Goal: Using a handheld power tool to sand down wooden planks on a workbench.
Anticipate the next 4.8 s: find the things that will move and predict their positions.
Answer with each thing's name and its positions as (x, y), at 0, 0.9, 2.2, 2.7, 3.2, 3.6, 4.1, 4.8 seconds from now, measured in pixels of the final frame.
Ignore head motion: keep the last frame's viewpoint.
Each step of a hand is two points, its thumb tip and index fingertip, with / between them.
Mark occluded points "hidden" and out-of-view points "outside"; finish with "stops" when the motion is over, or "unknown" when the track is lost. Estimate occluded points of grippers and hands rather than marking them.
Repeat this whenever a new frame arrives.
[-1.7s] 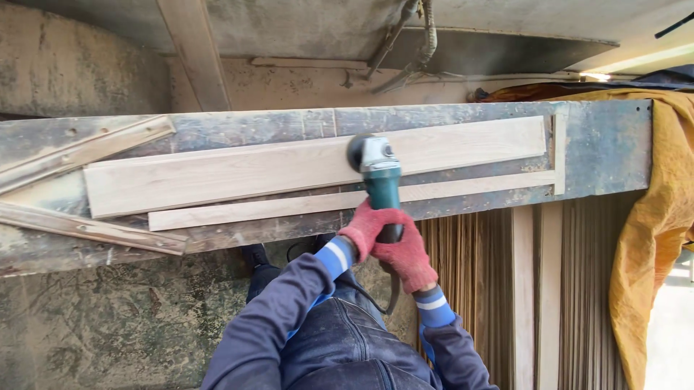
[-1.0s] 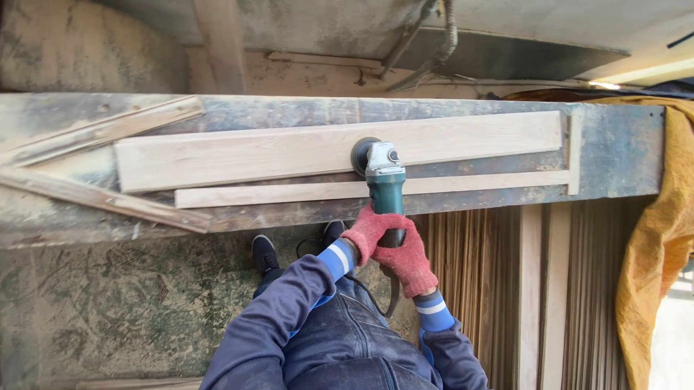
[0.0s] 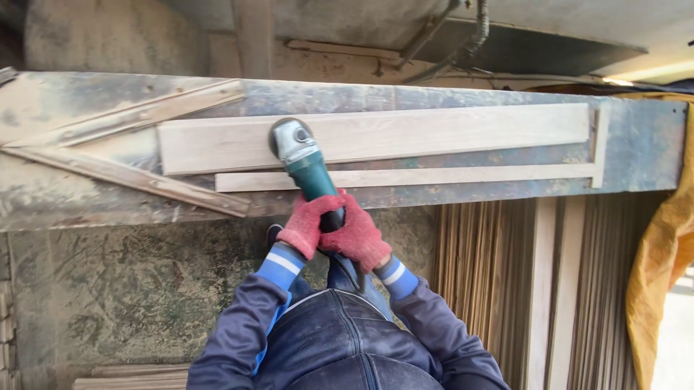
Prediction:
teal angle grinder with sanding disc: (309, 172) (368, 180) (454, 167) (370, 161) (251, 164) (287, 165) (287, 170) (327, 162)
left hand: (344, 198)/(330, 185) (406, 212)/(388, 195) (481, 203)/(463, 187) (406, 190)/(388, 177) (295, 184)/(282, 171) (325, 191)/(314, 177) (323, 198)/(312, 183) (362, 193)/(349, 179)
right hand: (309, 234)/(330, 192) (365, 237)/(384, 206) (435, 218)/(454, 202) (358, 221)/(379, 190) (256, 229)/(275, 186) (279, 235)/(303, 199) (268, 232)/(298, 196) (324, 224)/(345, 187)

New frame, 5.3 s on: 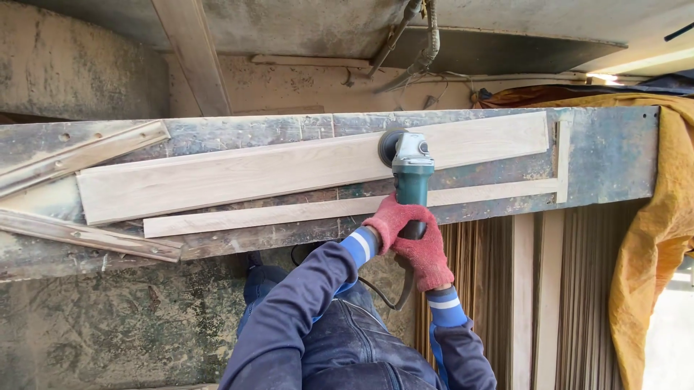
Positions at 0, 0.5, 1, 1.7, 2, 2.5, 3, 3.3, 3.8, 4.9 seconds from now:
teal angle grinder with sanding disc: (411, 180) (313, 180) (130, 210) (345, 199) (401, 200) (326, 204) (192, 219) (166, 228) (280, 214) (420, 194)
left hand: (433, 217)/(419, 198) (340, 216)/(329, 197) (183, 228)/(180, 215) (372, 237)/(362, 215) (423, 240)/(409, 219) (354, 241)/(342, 222) (231, 244)/(226, 226) (209, 248)/(205, 233) (309, 252)/(301, 228) (439, 233)/(426, 212)
right hand: (387, 230)/(412, 216) (299, 244)/(324, 215) (137, 281)/(173, 229) (323, 260)/(351, 230) (376, 251)/(401, 236) (303, 268)/(334, 239) (191, 287)/(222, 244) (181, 296)/(206, 242) (261, 286)/(294, 252) (393, 243)/(416, 229)

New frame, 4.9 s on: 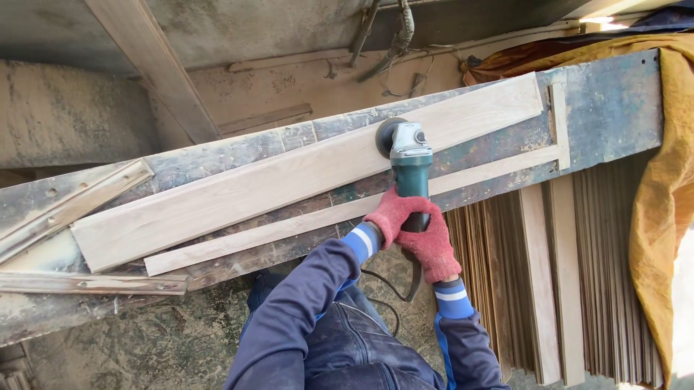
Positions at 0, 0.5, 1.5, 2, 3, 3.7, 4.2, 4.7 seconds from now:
teal angle grinder with sanding disc: (410, 171) (282, 195) (254, 211) (206, 238) (416, 177) (563, 261) (583, 271) (600, 247)
wide pale wooden plank: (317, 168) (317, 168) (317, 168) (317, 168) (317, 168) (316, 120) (377, 35) (348, 87)
left hand: (436, 208)/(420, 189) (317, 223)/(306, 207) (286, 245)/(278, 222) (248, 265)/(240, 242) (440, 212)/(425, 196) (343, 146)/(336, 93) (384, 30)/(364, 20) unknown
right hand: (390, 226)/(412, 207) (285, 260)/(306, 220) (245, 280)/(277, 245) (198, 310)/(238, 247) (401, 236)/(421, 212) (512, 287)/(527, 269) (528, 298)/(536, 281) (547, 276)/(555, 249)

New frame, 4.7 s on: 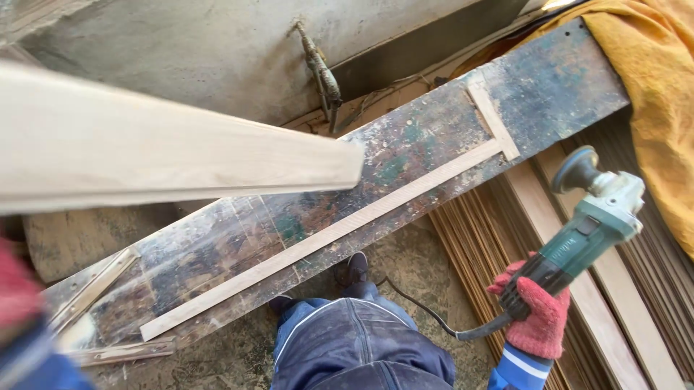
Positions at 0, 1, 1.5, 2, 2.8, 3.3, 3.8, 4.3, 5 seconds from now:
teal angle grinder with sanding disc: (577, 241) (563, 247) (563, 280) (542, 310) (567, 324) (529, 263) (302, 287) (237, 274) (280, 250)
wide pale wooden plank: (282, 154) (289, 208) (300, 205) (306, 205) (319, 203) (318, 197) (290, 218) (273, 230) (273, 230)
right hand: (525, 285)/(535, 251) (530, 279)/(522, 259) (530, 306)/(531, 271) (483, 346)/(499, 317) (514, 361)/(527, 331) (487, 316)/(498, 282) (291, 356)/(301, 313) (240, 344)/(261, 316) (269, 310)/(292, 289)

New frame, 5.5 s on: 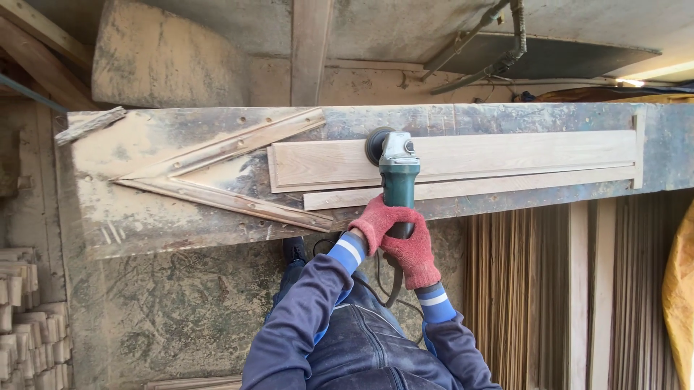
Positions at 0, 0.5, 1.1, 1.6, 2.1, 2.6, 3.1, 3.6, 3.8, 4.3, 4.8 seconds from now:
teal angle grinder with sanding disc: (398, 179) (327, 184) (355, 181) (307, 181) (368, 185) (492, 182) (514, 183) (445, 177) (410, 176) (309, 183) (330, 189)
left hand: (420, 217)/(405, 201) (363, 216)/(349, 202) (383, 216)/(370, 201) (347, 211)/(332, 199) (399, 221)/(385, 205) (512, 217)/(495, 204) (531, 217)/(509, 202) (466, 214)/(448, 199) (433, 213)/(418, 197) (345, 212)/(333, 199) (366, 221)/(349, 206)
right hand: (377, 233)/(400, 219) (320, 241)/(344, 207) (339, 238)/(364, 211) (310, 243)/(329, 204) (361, 241)/(382, 210) (467, 227)/(482, 214) (491, 226)/(507, 217) (430, 228)/(447, 214) (395, 233)/(413, 217) (307, 241)/(328, 207) (326, 249)/(347, 214)

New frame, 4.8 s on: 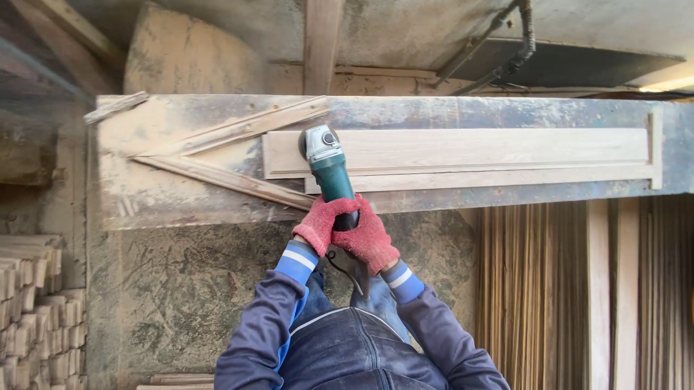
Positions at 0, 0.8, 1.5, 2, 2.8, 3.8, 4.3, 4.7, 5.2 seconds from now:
teal angle grinder with sanding disc: (329, 171) (514, 189) (471, 174) (391, 160) (309, 175) (315, 180) (326, 177) (319, 177) (324, 171)
left hand: (363, 203)/(349, 191) (529, 227)/(511, 211) (500, 211)/(478, 193) (419, 190)/(402, 179) (346, 196)/(337, 187) (349, 207)/(340, 196) (356, 207)/(347, 195) (355, 203)/(345, 191) (361, 194)/(349, 185)
right hand: (323, 228)/(346, 197) (489, 233)/(505, 224) (448, 227)/(469, 211) (384, 215)/(402, 194) (310, 234)/(329, 200) (308, 241)/(329, 206) (314, 238)/(336, 208) (314, 236)/(333, 206) (321, 230)/(339, 196)

